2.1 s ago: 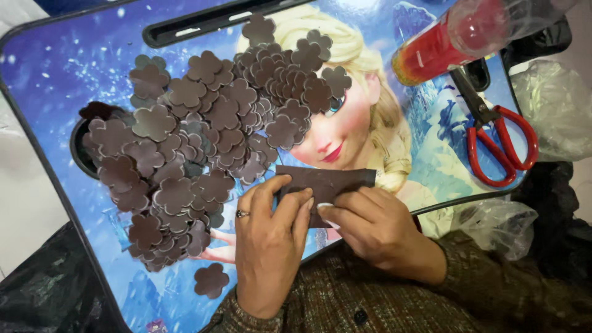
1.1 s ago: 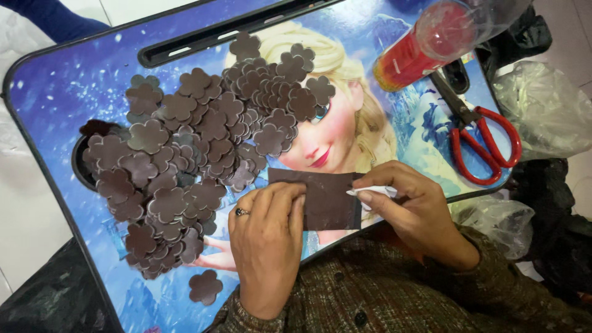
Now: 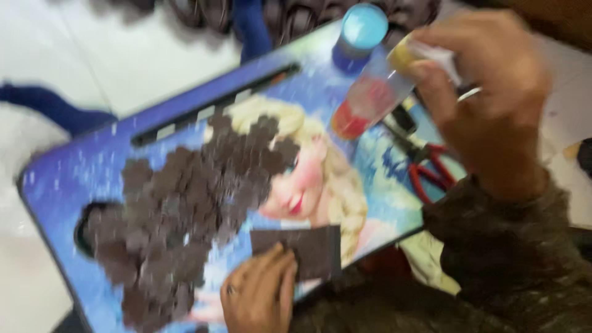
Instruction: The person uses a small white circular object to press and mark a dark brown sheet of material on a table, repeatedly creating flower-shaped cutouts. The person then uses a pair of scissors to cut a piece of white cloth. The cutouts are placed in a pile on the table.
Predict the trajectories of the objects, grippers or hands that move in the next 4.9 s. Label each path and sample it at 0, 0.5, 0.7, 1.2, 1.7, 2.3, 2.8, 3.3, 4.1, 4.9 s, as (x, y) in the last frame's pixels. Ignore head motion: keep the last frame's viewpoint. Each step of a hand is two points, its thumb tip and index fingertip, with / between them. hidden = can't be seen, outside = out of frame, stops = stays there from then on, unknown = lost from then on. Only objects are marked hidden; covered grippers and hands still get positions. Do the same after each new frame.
dark brown rectangular leather sheet: (300, 253) (298, 253) (299, 252) (300, 246) (285, 246) (288, 246) (301, 245) (301, 242) (302, 249) (302, 248)
small white cloth: (438, 59) (436, 123) (435, 125) (478, 89) (293, 239) (298, 239) (327, 232) (334, 252) (339, 244) (318, 251)
plastic bottle with red label and yellow cap: (375, 93) (404, 117) (388, 115) (374, 89) (366, 94) stops
brown flower-shaped cutout: (299, 240) (300, 247) (302, 248) (302, 242) hidden hidden (304, 248) (306, 246) (284, 247) (302, 248)
left hand: (293, 267)/(290, 257) (289, 263)/(278, 249) (289, 264)/(278, 250) (306, 267)/(290, 248) (315, 270)/(298, 250) (312, 267)/(297, 247) (310, 258)/(300, 245) (308, 255)/(299, 246) (301, 249)/(285, 249) (304, 261)/(298, 244)
right hand: (418, 63)/(428, 43) (453, 95)/(430, 94) (451, 96)/(428, 96) (423, 120)/(429, 84) (311, 247)/(289, 235) (316, 250)/(297, 234) (340, 239)/(322, 225) (346, 258)/(328, 245) (344, 250)/(331, 235) (331, 261)/(315, 243)

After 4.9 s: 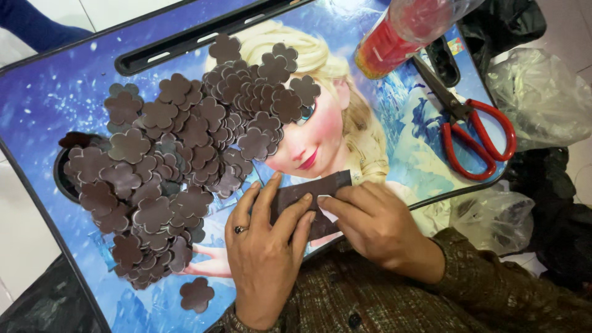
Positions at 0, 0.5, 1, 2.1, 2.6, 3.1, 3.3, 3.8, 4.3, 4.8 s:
dark brown rectangular leather sheet: (309, 203) (305, 205) (302, 211) (300, 213) (304, 211) (302, 213) (300, 206) (300, 207) (297, 212) (297, 212)
small white cloth: (327, 208) (345, 199) (304, 233) (316, 220) (318, 228) (335, 225) (301, 227) (300, 231) (370, 184) (365, 187)
brown flower-shaped cutout: (310, 203) hidden hidden (299, 212) (303, 210) (302, 211) (287, 221) (244, 248) (195, 280) (195, 280)
left hand: (310, 218)/(305, 199) (303, 210)/(284, 206) (290, 221)/(295, 202) (293, 220)/(297, 201) (291, 219)/(297, 200) (292, 217)/(297, 199) (291, 216)/(297, 198) (284, 216)/(294, 196) (274, 219)/(260, 195) (268, 254)/(262, 246)
right hand: (339, 220)/(324, 200) (354, 206)/(342, 181) (311, 238)/(297, 223) (334, 237)/(312, 211) (335, 241)/(311, 220) (351, 237)/(326, 216) (316, 237)/(296, 218) (315, 243)/(296, 226) (364, 182)/(361, 168) (356, 183)/(356, 170)

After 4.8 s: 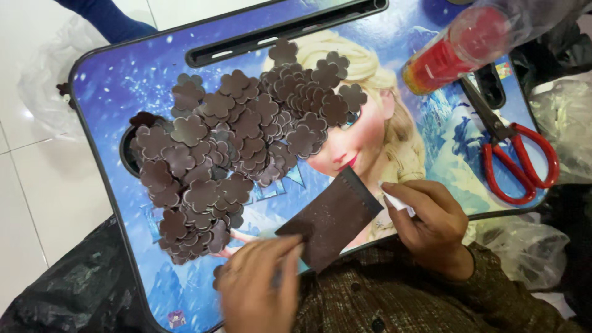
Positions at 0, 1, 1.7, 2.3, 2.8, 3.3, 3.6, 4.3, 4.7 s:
dark brown rectangular leather sheet: (330, 219) (330, 219) (335, 205) (339, 202) (340, 201) (341, 203) (346, 199) (331, 197) (327, 200)
small white cloth: (397, 201) (368, 197) (366, 197) (369, 209) (362, 201) (358, 206) (398, 165) outside outside
plastic bottle with red label and yellow cap: (475, 39) (475, 39) (475, 39) (475, 39) (475, 39) (475, 39) (475, 39) (489, 25) (494, 30)
brown flower-shaped cutout: hidden hidden (339, 202) (342, 202) (343, 203) (344, 205) (347, 191) (332, 200) (326, 204)
left hand: (295, 254)/(290, 245) (305, 151)/(290, 127) (325, 209)/(320, 190) (339, 211)/(332, 198) (340, 210)/(333, 197) (340, 208)/(331, 197) (336, 212)/(340, 185) (327, 209)/(334, 185) (320, 206)/(321, 189)
right hand: (386, 196)/(390, 183) (367, 201)/(361, 183) (368, 204)/(359, 181) (377, 220)/(363, 197) (375, 215)/(363, 189) (372, 227)/(358, 194) (451, 180)/(444, 160) outside outside

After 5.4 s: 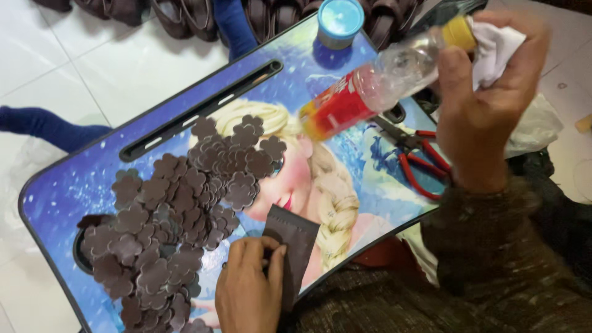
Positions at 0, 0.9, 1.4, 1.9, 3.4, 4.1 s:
small white cloth: (493, 51) (288, 239) (298, 244) (299, 246) (298, 263) (292, 263)
plastic bottle with red label and yellow cap: (381, 81) (370, 92) stops
left hand: (281, 249)/(270, 245) (275, 251)/(264, 248) (285, 249)/(276, 254) (286, 247)/(275, 252) (283, 248)/(279, 232) (275, 252)/(275, 235)
right hand: (444, 39)/(460, 30) (299, 244)/(278, 233) (316, 258)/(292, 232) (314, 260)/(292, 240) (315, 270)/(292, 254) (310, 272)/(286, 256)

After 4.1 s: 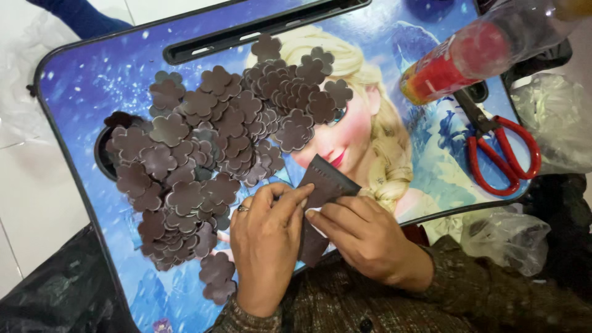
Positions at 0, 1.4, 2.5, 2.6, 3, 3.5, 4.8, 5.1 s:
dark brown rectangular leather sheet: (319, 203) (316, 205) (314, 203) (313, 202) (314, 204) (314, 206) (301, 208) (296, 213)
small white cloth: (314, 221) (363, 205) (341, 204) (345, 207) (343, 204) (336, 220) outside (575, 7)
brown flower-shaped cutout: (313, 201) (316, 201) (318, 206) (318, 205) (319, 208) (317, 213) hidden hidden
left hand: (301, 205)/(306, 188) (316, 209)/(310, 196) (319, 220)/(315, 207) (318, 219)/(314, 206) (318, 222)/(314, 209) (315, 225)/(314, 209) (297, 220)/(302, 201) (290, 219)/(297, 197)
right hand: (329, 234)/(311, 213) (357, 210)/(350, 198) (357, 229)/(337, 203) (358, 223)/(341, 202) (358, 238)/(340, 201) (349, 240)/(331, 215) outside (566, 14)/outside

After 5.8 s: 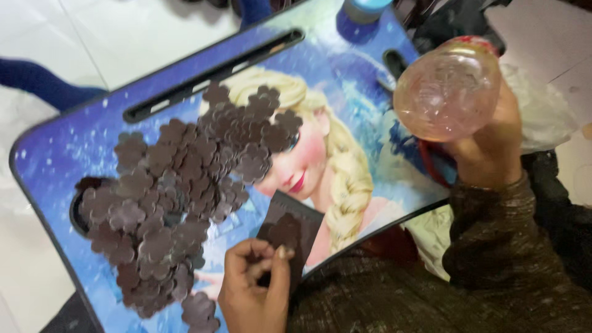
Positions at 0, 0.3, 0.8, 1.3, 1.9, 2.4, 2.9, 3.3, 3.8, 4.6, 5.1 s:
dark brown rectangular leather sheet: (285, 239) (286, 238) (290, 239) (292, 237) (296, 236) (296, 235) (296, 232) (300, 232) (298, 234) (297, 234) (305, 218)
small white cloth: hidden hidden hidden (300, 228) (308, 235) (310, 245) (301, 246) (307, 253) (324, 233) (349, 215) (339, 214)
plastic bottle with red label and yellow cap: (450, 89) (423, 66) (393, 78) stops
brown flower-shaped cutout: (285, 234) (285, 236) (291, 237) (293, 236) (296, 235) (296, 234) (296, 233) (299, 232) (298, 231) (293, 233) (302, 222)
left hand: (280, 252)/(268, 249) (289, 253)/(279, 253) (289, 252)/(277, 237) (295, 250)/(282, 233) (298, 247)/(284, 232) (296, 248)/(284, 231) (284, 257)/(284, 230) (285, 256)/(285, 230) (293, 243)/(280, 227) (277, 247)/(269, 235) (301, 236)/(287, 218)
right hand: (435, 102)/(443, 69) (477, 70)/(462, 54) (421, 174)/(411, 143) (323, 249)/(298, 220) (325, 250)/(300, 224) (323, 253)/(300, 231) (318, 256)/(294, 236) (320, 259)/(299, 244) (339, 239)/(317, 219) (348, 216)/(339, 204) (341, 214)/(330, 202)

